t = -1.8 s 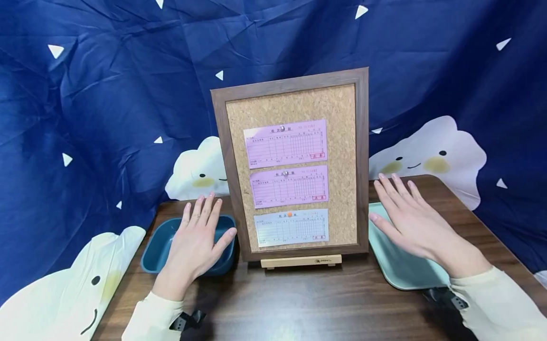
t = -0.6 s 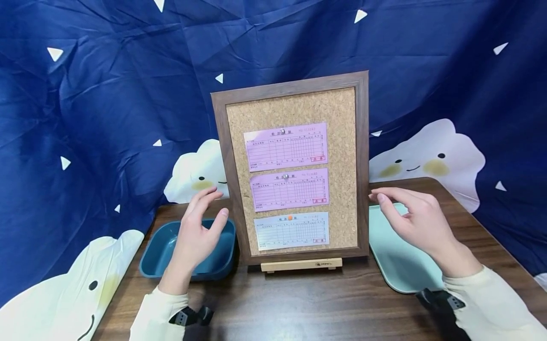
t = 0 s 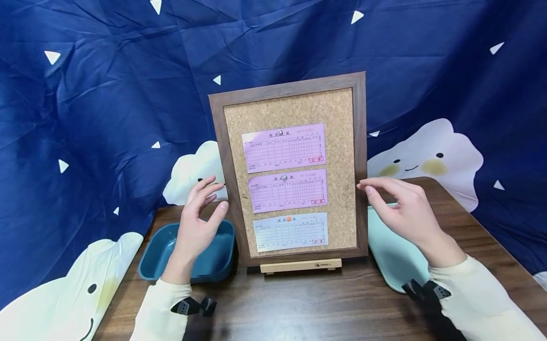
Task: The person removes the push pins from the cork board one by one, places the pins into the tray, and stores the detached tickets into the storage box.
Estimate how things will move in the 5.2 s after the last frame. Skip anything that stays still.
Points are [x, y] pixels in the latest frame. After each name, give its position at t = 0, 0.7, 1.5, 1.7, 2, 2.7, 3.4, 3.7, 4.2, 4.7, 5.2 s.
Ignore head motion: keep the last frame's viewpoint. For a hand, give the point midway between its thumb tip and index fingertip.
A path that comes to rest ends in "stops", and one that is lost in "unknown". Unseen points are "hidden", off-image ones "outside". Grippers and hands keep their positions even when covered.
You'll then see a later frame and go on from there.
left hand: [231, 195] [239, 182] [243, 170] [243, 166] [244, 163] [247, 157] [253, 151] [254, 147] [254, 145] [256, 148] [255, 154]
right hand: [371, 187] [353, 173] [332, 159] [328, 156] [324, 152] [320, 146] [305, 139] [298, 136] [293, 134] [291, 133] [289, 133]

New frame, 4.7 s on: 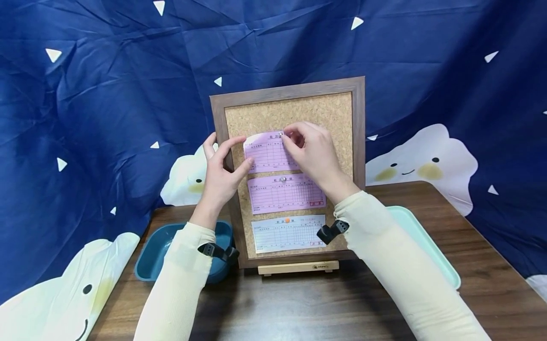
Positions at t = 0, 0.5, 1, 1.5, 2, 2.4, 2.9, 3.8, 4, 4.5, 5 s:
silver push pin: [281, 134] [281, 134] [280, 134] [281, 135] [280, 135] [280, 135] [281, 135] [282, 134] [283, 134] [285, 134] [292, 136]
left hand: [256, 149] [255, 155] [256, 158] [256, 160] [256, 159] stops

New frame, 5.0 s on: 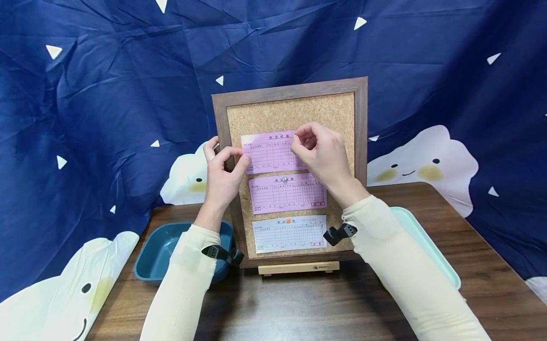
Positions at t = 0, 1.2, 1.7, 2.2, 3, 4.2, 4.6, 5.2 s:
pink paper ticket: [282, 152] [268, 151] [261, 151] [255, 151] [247, 155] [222, 162] [217, 167] [214, 171]
silver push pin: [295, 135] [306, 144] [316, 147] [321, 149] [330, 153] [346, 157] [354, 159] [361, 164]
left hand: [254, 157] [240, 159] [233, 161] [227, 161] [217, 164] [195, 170] [190, 175] [187, 179]
right hand: [303, 138] [316, 145] [324, 146] [329, 148] [337, 153] [356, 158] [364, 160] [370, 165]

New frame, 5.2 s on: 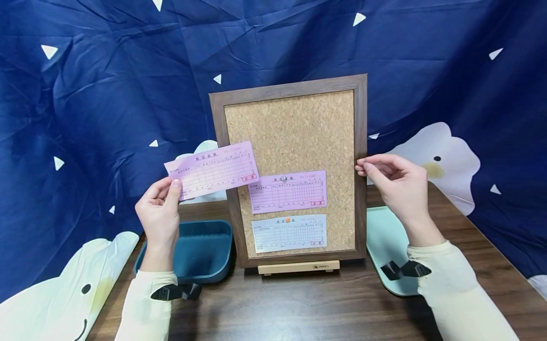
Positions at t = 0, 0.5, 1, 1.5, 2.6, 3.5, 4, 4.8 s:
pink paper ticket: [213, 170] [206, 175] [204, 180] [201, 184] [194, 195] [186, 204] [184, 208] [182, 217]
silver push pin: [361, 163] [366, 168] [369, 174] [374, 178] [385, 191] [391, 203] [393, 207] [394, 216]
left hand: [185, 179] [180, 184] [177, 188] [174, 191] [167, 201] [160, 209] [158, 214] [155, 221]
right hand: [370, 163] [375, 169] [379, 174] [384, 179] [395, 192] [399, 203] [402, 208] [402, 218]

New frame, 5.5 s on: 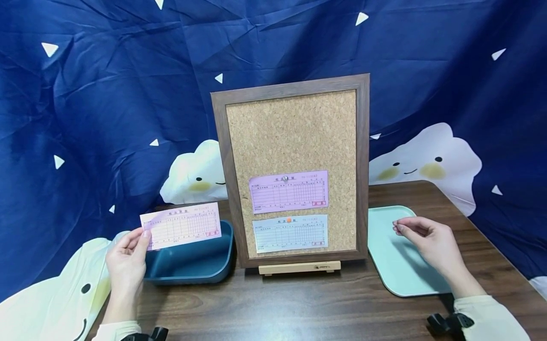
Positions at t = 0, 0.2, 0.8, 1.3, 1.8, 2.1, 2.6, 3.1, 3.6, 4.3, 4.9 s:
pink paper ticket: [181, 226] [182, 227] [184, 236] [187, 241] [187, 246] [187, 250] [196, 260] stops
silver push pin: [395, 224] [395, 224] [397, 231] [397, 236] [398, 240] [398, 241] stops
left hand: [155, 229] [155, 231] [159, 237] [159, 241] [165, 243] [167, 246] [162, 247] [165, 245] [169, 243] [176, 238] [186, 234]
right hand: [404, 226] [403, 226] [406, 231] [404, 236] [406, 239] [406, 240] [407, 240] [407, 235] [407, 230] [407, 222] [399, 220]

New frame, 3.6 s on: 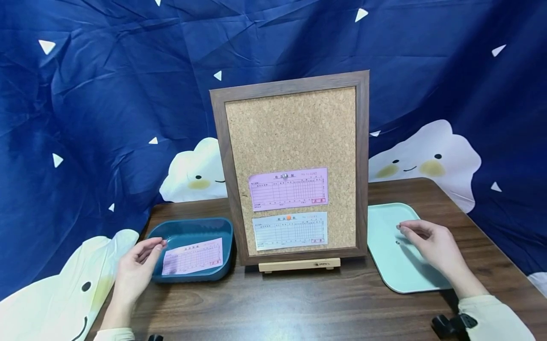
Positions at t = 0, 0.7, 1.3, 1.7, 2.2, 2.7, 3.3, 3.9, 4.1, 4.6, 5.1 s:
left hand: [168, 241] [176, 237] [186, 232] [190, 232] [202, 230] [208, 224] [217, 222] [225, 220] [227, 218] [232, 214] [236, 211]
right hand: [406, 227] [406, 220] [399, 217] [397, 216] [394, 211] [391, 209] [386, 206] [379, 203] [375, 200] [366, 195] [355, 193]

